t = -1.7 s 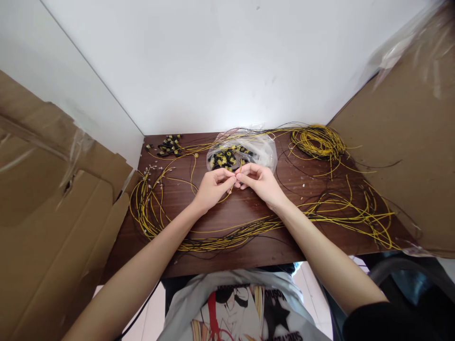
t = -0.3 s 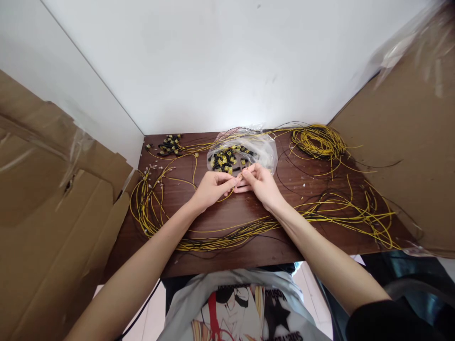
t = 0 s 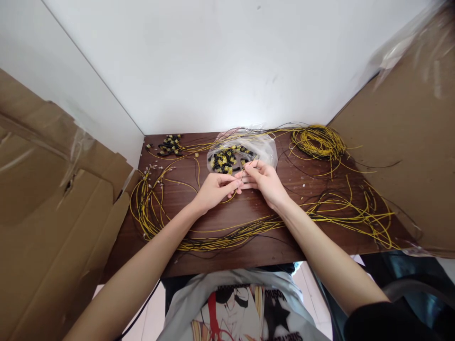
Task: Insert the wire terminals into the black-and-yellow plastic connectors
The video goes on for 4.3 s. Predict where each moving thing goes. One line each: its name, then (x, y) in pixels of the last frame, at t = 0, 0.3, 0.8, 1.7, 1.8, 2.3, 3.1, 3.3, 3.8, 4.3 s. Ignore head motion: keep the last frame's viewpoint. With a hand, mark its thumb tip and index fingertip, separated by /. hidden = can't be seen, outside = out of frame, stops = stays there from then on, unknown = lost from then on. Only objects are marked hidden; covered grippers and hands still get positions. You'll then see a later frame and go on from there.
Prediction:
long yellow wire with terminal: (198, 176) (198, 175) (198, 172) (196, 167) stops
right hand: (243, 164)/(247, 169) (242, 165)/(239, 169) (241, 170)/(245, 174) (241, 165)/(246, 170) (240, 169)/(244, 172) (240, 170)/(242, 171) (239, 171)/(242, 172) stops

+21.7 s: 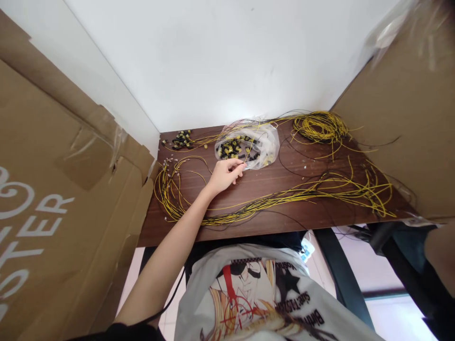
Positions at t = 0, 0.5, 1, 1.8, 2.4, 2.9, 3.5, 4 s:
long yellow wire with terminal: (203, 161) (203, 160) (202, 160) (200, 158) (200, 157) (201, 158) (201, 159) (197, 153)
shorter yellow wire: (251, 149) (250, 149) (251, 148) (250, 141) (250, 142) (255, 143) (256, 145) (280, 148)
left hand: (247, 166)/(247, 169) (246, 166)/(246, 170) (246, 165)/(246, 170) (240, 164)/(243, 164) (240, 164)/(243, 164) (240, 164)/(244, 164) (239, 165)/(240, 161) (235, 161)/(237, 160)

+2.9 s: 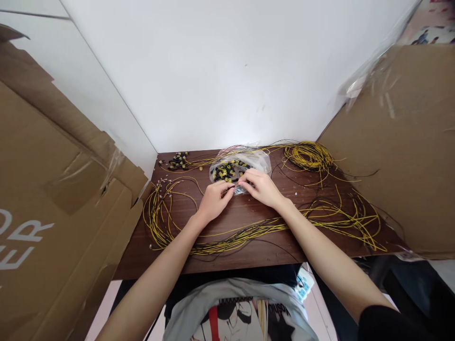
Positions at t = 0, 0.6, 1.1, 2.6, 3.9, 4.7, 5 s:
long yellow wire with terminal: (196, 182) (195, 183) (193, 177) (180, 194) (180, 195) (186, 187) (189, 188)
shorter yellow wire: (249, 170) (249, 172) (271, 176) (278, 185) (278, 186) (278, 185) (279, 189)
left hand: (234, 189)/(238, 189) (233, 190)/(234, 185) (229, 186)/(231, 185) (222, 183)/(231, 176) (220, 178)/(221, 173) (230, 189)/(240, 179) (226, 186)/(233, 178)

